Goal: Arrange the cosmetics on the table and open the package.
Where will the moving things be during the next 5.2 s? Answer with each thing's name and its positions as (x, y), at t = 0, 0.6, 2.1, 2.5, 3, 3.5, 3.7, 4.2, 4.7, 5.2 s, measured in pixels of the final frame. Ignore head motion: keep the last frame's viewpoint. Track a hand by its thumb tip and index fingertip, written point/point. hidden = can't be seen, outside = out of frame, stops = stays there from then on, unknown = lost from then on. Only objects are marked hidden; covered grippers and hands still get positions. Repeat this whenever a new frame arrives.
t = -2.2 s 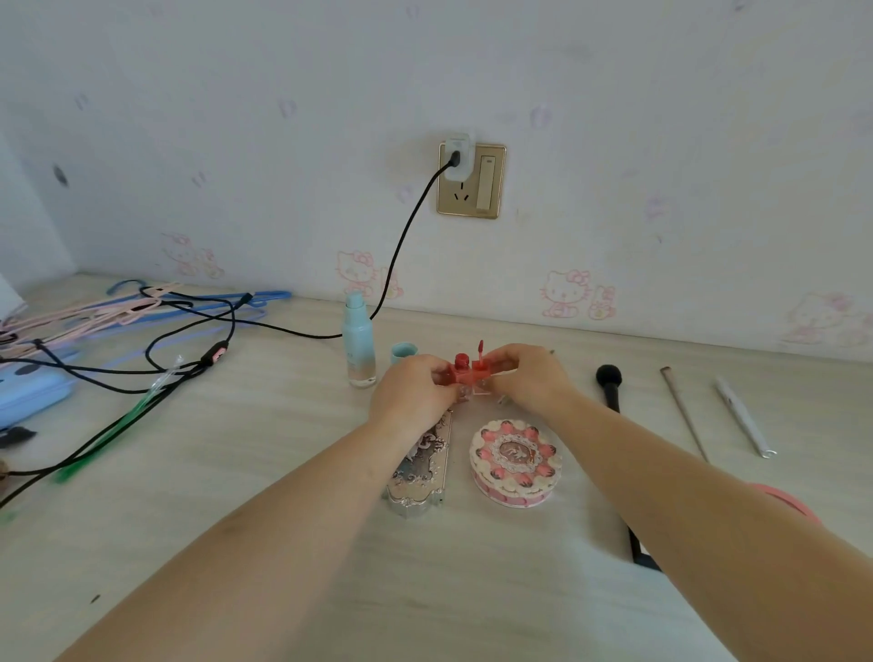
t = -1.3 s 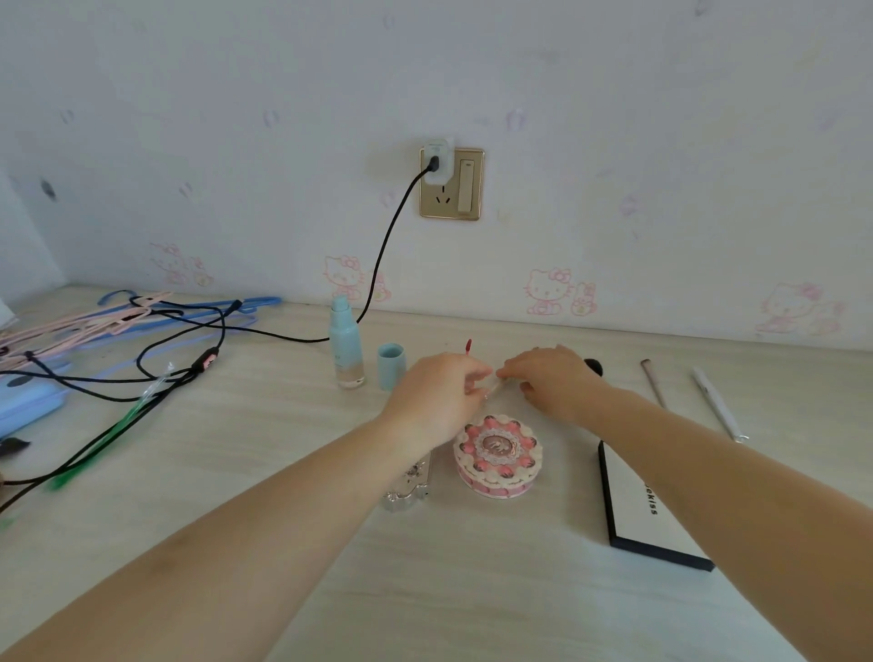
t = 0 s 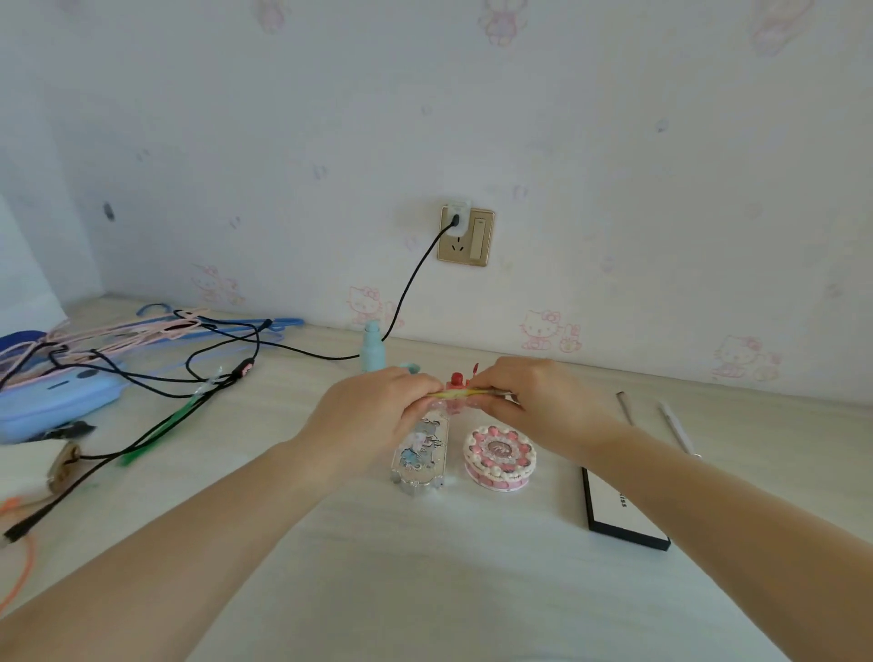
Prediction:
yellow eyebrow brush: (457, 393) (366, 406) (336, 416) (340, 416) stops
black powder brush: (574, 417) (574, 417) (574, 417) (574, 417) (574, 417) (584, 416) (591, 405) (456, 398) (334, 432) (342, 435)
left hand: (437, 391)/(444, 391) (350, 410)/(350, 412) (313, 412)/(327, 393) (423, 397)/(439, 389) (566, 404)/(594, 392) (583, 407)/(582, 402) (591, 405)/(588, 397) (429, 404)/(449, 385) (305, 439)/(312, 426) (307, 435)/(317, 417)
right hand: (468, 397)/(460, 390) (381, 404)/(383, 406) (361, 414)/(364, 399) (481, 409)/(482, 396) (584, 420)/(595, 406) (598, 421)/(587, 419) (608, 410)/(597, 405) (498, 415)/(478, 399) (361, 435)/(365, 427) (366, 437)/(366, 421)

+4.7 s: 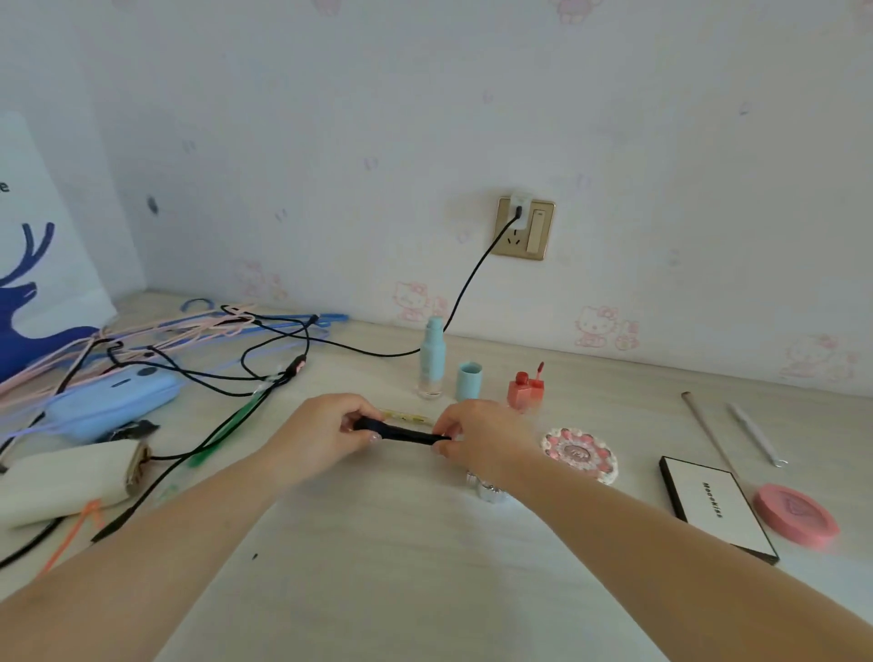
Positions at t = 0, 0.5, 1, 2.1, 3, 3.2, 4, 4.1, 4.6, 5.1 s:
thin pink eyeshadow brush: (711, 435) (711, 435) (711, 435) (711, 428) (517, 402) (426, 415) (390, 462) (381, 459) stops
left hand: (375, 441)/(384, 428) (374, 436)/(382, 418) (510, 369)/(523, 359) (676, 413)/(677, 416) (469, 403)/(477, 392) (389, 416)/(389, 411) (350, 439)/(345, 426) (364, 419)/(361, 408) (663, 399)/(662, 396) (715, 422)/(717, 399)
right hand: (434, 437)/(434, 429) (434, 439)/(431, 422) (593, 412)/(588, 388) (738, 440)/(717, 423) (574, 415)/(561, 414) (489, 425)/(487, 424) (441, 448)/(445, 444) (458, 437)/(464, 436) (754, 434)/(754, 432) (776, 441)/(771, 427)

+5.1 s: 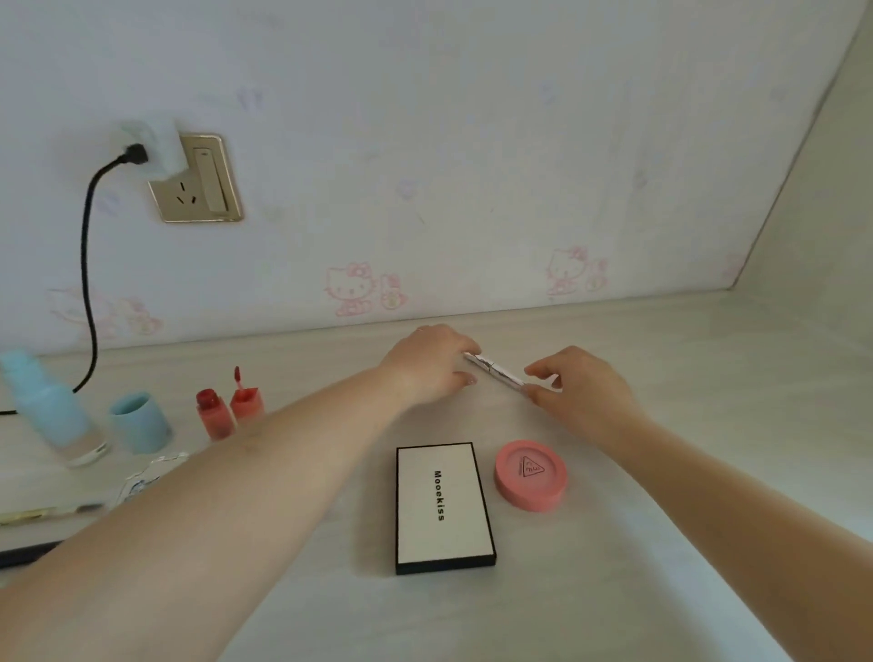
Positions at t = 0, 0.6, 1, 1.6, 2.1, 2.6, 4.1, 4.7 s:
silver mascara tube: (507, 377) (475, 363) (219, 355) outside outside outside outside outside
silver mascara cap with wand: hidden hidden hidden (36, 483) (48, 512) (59, 510) (89, 510) outside
left hand: (473, 375)/(477, 345) (462, 361)/(452, 349) (271, 373)/(274, 355) (60, 499)/(71, 465) (33, 521)/(59, 505) outside/(52, 500) outside/(22, 497) outside
right hand: (525, 382)/(524, 365) (494, 373)/(484, 362) (259, 395)/(248, 382) (81, 444)/(63, 460) (128, 478)/(88, 489) (136, 480)/(110, 500) (141, 492)/(122, 477) outside

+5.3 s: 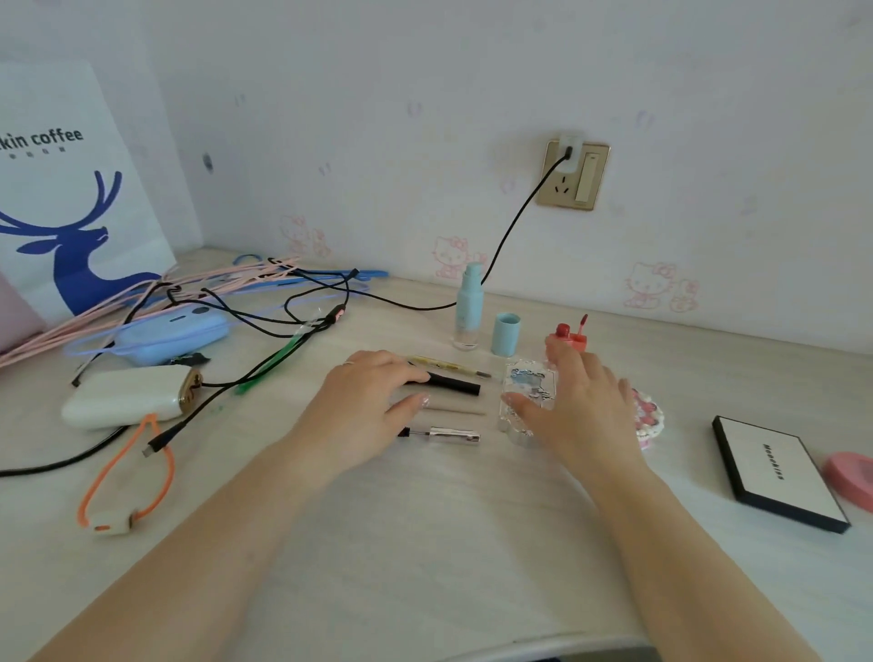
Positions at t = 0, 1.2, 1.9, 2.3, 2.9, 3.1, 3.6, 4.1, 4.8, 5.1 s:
ornate silver eyeshadow palette: (529, 392) (532, 342) (538, 356) (637, 352) (691, 351) (687, 361) (683, 373) (694, 365) stops
pink cake-shaped powder compact: (642, 416) (642, 416) (642, 416) (642, 416) (642, 416) (642, 416) (642, 416) (642, 416) (635, 386) (645, 376)
left hand: (429, 395)/(431, 372) (525, 342)/(527, 320) (513, 341)/(542, 334) (580, 341)/(615, 342) (659, 334)/(631, 309) (645, 343)/(645, 345) (670, 346)/(636, 341) (610, 386)/(611, 358) (588, 353)/(598, 336) (613, 344)/(658, 364)
right hand: (506, 391)/(547, 339) (533, 368)/(545, 328) (559, 339)/(529, 321) (689, 320)/(655, 330) (727, 345)/(712, 341) (717, 354)/(710, 348) (716, 356)/(710, 352) (649, 382)/(645, 349) (600, 399)/(635, 333) (619, 394)/(633, 329)

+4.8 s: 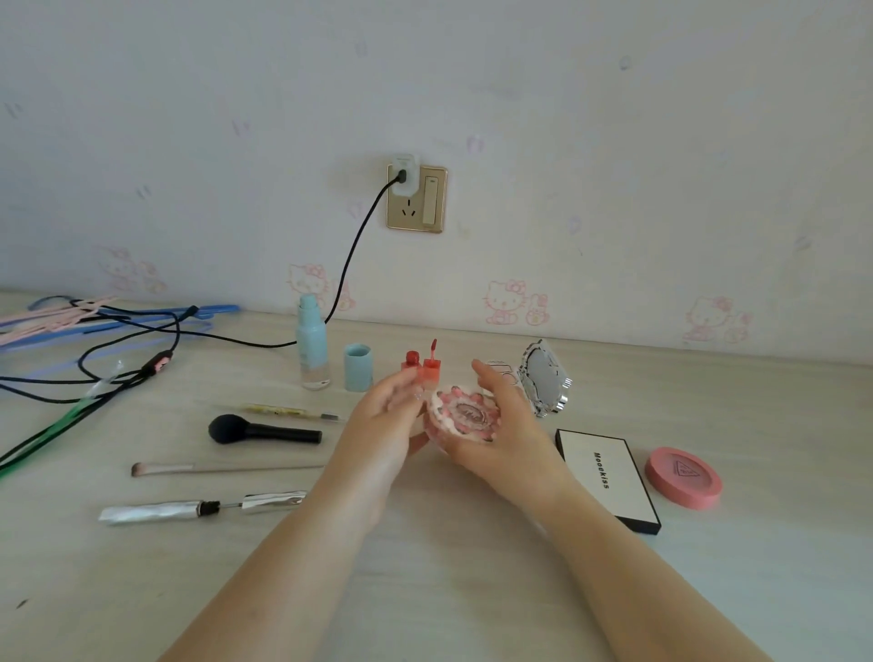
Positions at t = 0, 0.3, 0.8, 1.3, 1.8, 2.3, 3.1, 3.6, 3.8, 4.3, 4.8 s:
pink cake-shaped powder compact: (464, 415) (464, 406) (468, 407) (487, 389) (683, 311) (668, 375) (655, 395) stops
black and white contour palette: (608, 479) (608, 479) (608, 479) (608, 479) (608, 479) (608, 479) (608, 479) (608, 479) (604, 478) (586, 449) (489, 411)
left hand: (419, 385)/(432, 364) (436, 374)/(483, 389) (442, 379)/(482, 386) (427, 373)/(469, 375) (580, 307)/(584, 279) (617, 369)/(613, 344) (613, 379)/(611, 359) (578, 431)/(572, 401) (606, 479)/(570, 463) (573, 453)/(599, 413) (469, 398)/(501, 389)
right hand: (432, 434)/(468, 357) (441, 429)/(458, 355) (446, 402)/(454, 360) (582, 344)/(529, 345) (783, 255)/(734, 269) (732, 338)/(704, 341) (710, 360)/(707, 352) (654, 457)/(640, 407) (621, 506)/(626, 481) (580, 507)/(573, 437) (466, 441)/(484, 380)

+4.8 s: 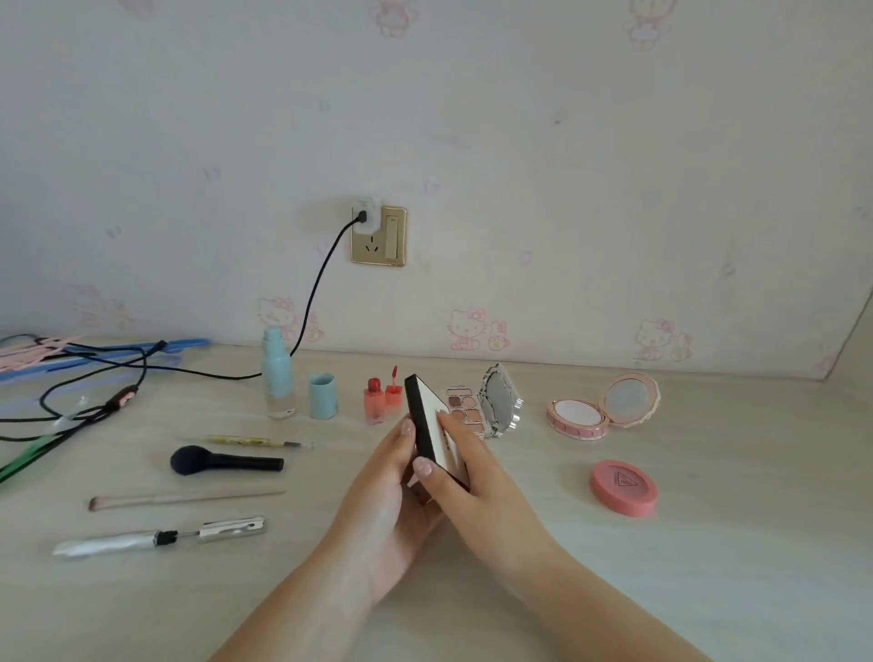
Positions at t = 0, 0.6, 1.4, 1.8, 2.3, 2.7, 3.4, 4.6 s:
black and white contour palette: (435, 431) (421, 433) (455, 450) (458, 479) (453, 489) (451, 495) (451, 500) (457, 500)
round pink blush compact: (623, 487) (623, 487) (623, 487) (623, 487) (623, 487) (623, 487) (623, 487) (676, 461)
left hand: (417, 420)/(449, 410) (426, 426)/(455, 415) (410, 458)/(429, 422) (389, 424)/(405, 437) (398, 416)/(406, 412) (390, 408)/(387, 410) (424, 437)/(407, 422) (672, 477)/(682, 414)
right hand: (412, 460)/(433, 403) (427, 456)/(421, 416) (511, 431)/(481, 416) (520, 464)/(495, 439) (513, 481)/(480, 428) (516, 478)/(483, 427) (514, 478)/(503, 482) (658, 455)/(662, 434)

